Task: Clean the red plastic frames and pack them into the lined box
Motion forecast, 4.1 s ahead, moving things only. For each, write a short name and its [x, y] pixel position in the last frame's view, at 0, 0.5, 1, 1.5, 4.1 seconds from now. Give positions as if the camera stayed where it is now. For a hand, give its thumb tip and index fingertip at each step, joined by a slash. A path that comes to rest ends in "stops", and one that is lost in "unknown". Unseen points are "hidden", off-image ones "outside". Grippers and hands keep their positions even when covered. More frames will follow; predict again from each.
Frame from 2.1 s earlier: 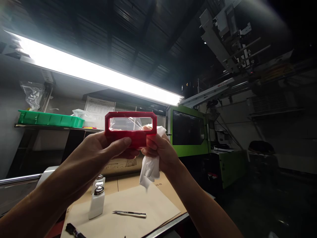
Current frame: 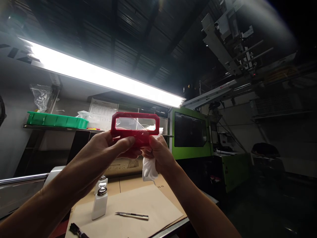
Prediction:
red plastic frame: [135, 131] [129, 135] [129, 146] [126, 159] hidden
white wiping cloth: [150, 167] [151, 173] [151, 178] [146, 194] hidden
left hand: [140, 140]/[142, 134] [133, 143]/[138, 138] [124, 158]/[133, 149] [124, 172]/[129, 167] unknown
right hand: [143, 134]/[151, 148] [142, 139]/[147, 152] [132, 155]/[139, 160] [137, 159]/[142, 169] outside

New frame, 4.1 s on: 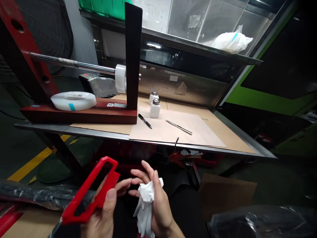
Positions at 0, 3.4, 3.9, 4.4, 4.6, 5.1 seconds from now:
red plastic frame: [93, 192] [112, 95] hidden hidden hidden hidden
white wiping cloth: [146, 205] [182, 76] hidden hidden hidden hidden
left hand: [117, 188]/[128, 186] [113, 99]/[123, 106] unknown
right hand: [156, 170]/[141, 164] [176, 79]/[172, 73] unknown

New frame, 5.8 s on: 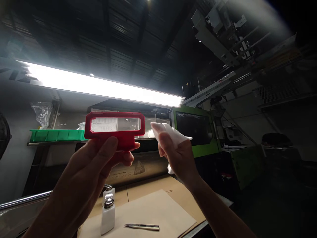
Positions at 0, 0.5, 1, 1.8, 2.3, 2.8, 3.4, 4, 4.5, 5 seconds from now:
red plastic frame: [115, 131] [118, 133] [114, 135] [111, 135] [112, 137] [110, 138] [110, 139] [112, 140] [110, 140] [112, 142]
white wiping cloth: [170, 136] [151, 168] [144, 170] [142, 169] [140, 171] [147, 143] [155, 146] [156, 141] [154, 149] [160, 152]
left hand: [119, 136]/[125, 138] [124, 140]/[127, 139] [120, 141]/[123, 139] [117, 143]/[119, 140] [117, 144]/[120, 138] [115, 144]/[119, 143] [114, 147]/[120, 148] [115, 146]/[123, 149] [115, 148]/[122, 149] [115, 150]/[124, 154]
right hand: [158, 135]/[151, 130] [145, 133]/[140, 133] [140, 135]/[140, 139] [138, 135]/[136, 137] [137, 137]/[135, 137] [135, 138]/[140, 143] [138, 145]/[150, 151] [142, 142]/[151, 150] [141, 149]/[153, 155] [144, 152]/[157, 159]

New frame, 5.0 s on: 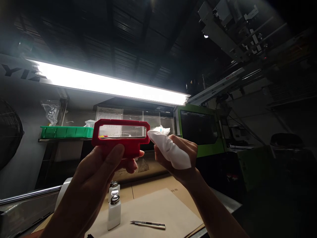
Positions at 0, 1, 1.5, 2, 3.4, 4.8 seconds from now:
red plastic frame: [121, 138] [122, 139] [128, 139] [130, 144] outside outside
white wiping cloth: [171, 149] [167, 147] [170, 148] [157, 139] [89, 218] outside
wide roll of clear protective film: [64, 191] [64, 191] [64, 191] [64, 191] [64, 191] [36, 208]
left hand: [125, 146]/[133, 151] [124, 146]/[133, 148] [134, 146]/[138, 154] [138, 150]/[142, 161] outside [52, 225]/outside
right hand: [154, 149]/[167, 157] [151, 148]/[164, 155] [152, 147]/[167, 148] [152, 134]/[163, 144] [77, 225]/[76, 228] outside

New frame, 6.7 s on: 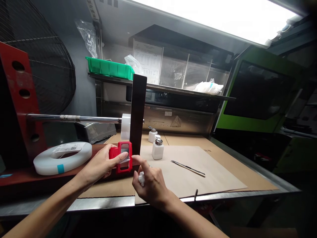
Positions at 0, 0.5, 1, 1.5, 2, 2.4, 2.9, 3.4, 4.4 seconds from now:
red plastic frame: [122, 157] [121, 158] [121, 158] [121, 158] [119, 158] [118, 158] [118, 160] [118, 160] [123, 169]
white wiping cloth: [142, 178] [140, 171] hidden hidden hidden hidden hidden hidden hidden
slim utility knife: [188, 168] [188, 168] [188, 168] [188, 168] [185, 161] [152, 140] [132, 140] [131, 143] [184, 171]
left hand: [130, 150]/[121, 152] [130, 151]/[120, 150] [129, 151]/[119, 152] [129, 151]/[121, 152] [123, 143]/[119, 152] [123, 144]/[119, 152] [123, 144]/[117, 155] [123, 144]/[116, 155] [135, 155]/[125, 161]
right hand: [136, 174]/[132, 155] [133, 173]/[125, 164] [139, 179]/[120, 170] [161, 163]/[165, 163] [182, 159]/[183, 161] [155, 148]/[156, 147] [140, 144]/[144, 143] [141, 143]/[144, 145] [170, 157]/[171, 160]

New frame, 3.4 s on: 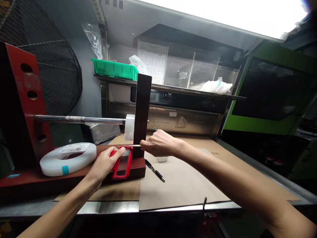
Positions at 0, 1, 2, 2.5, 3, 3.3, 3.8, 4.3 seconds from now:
red plastic frame: [121, 163] [126, 174] [118, 158] [119, 153] [121, 156] [126, 158] stops
white wiping cloth: hidden hidden [141, 158] [143, 148] [144, 159] [147, 169] stops
slim utility knife: [135, 145] [192, 177] stops
left hand: [127, 146]/[120, 158] [139, 159]/[129, 164] [113, 149]/[113, 146] [113, 144]/[115, 143] [115, 146]/[117, 145] [120, 145]/[120, 149] [130, 147]/[121, 147] [131, 149]/[119, 147]
right hand: [145, 146]/[148, 147] [175, 161]/[176, 164] [128, 159]/[130, 161] [129, 143]/[133, 147] [128, 157]/[133, 159] [128, 170]/[134, 171] [133, 171]/[137, 174] [133, 171]/[138, 174]

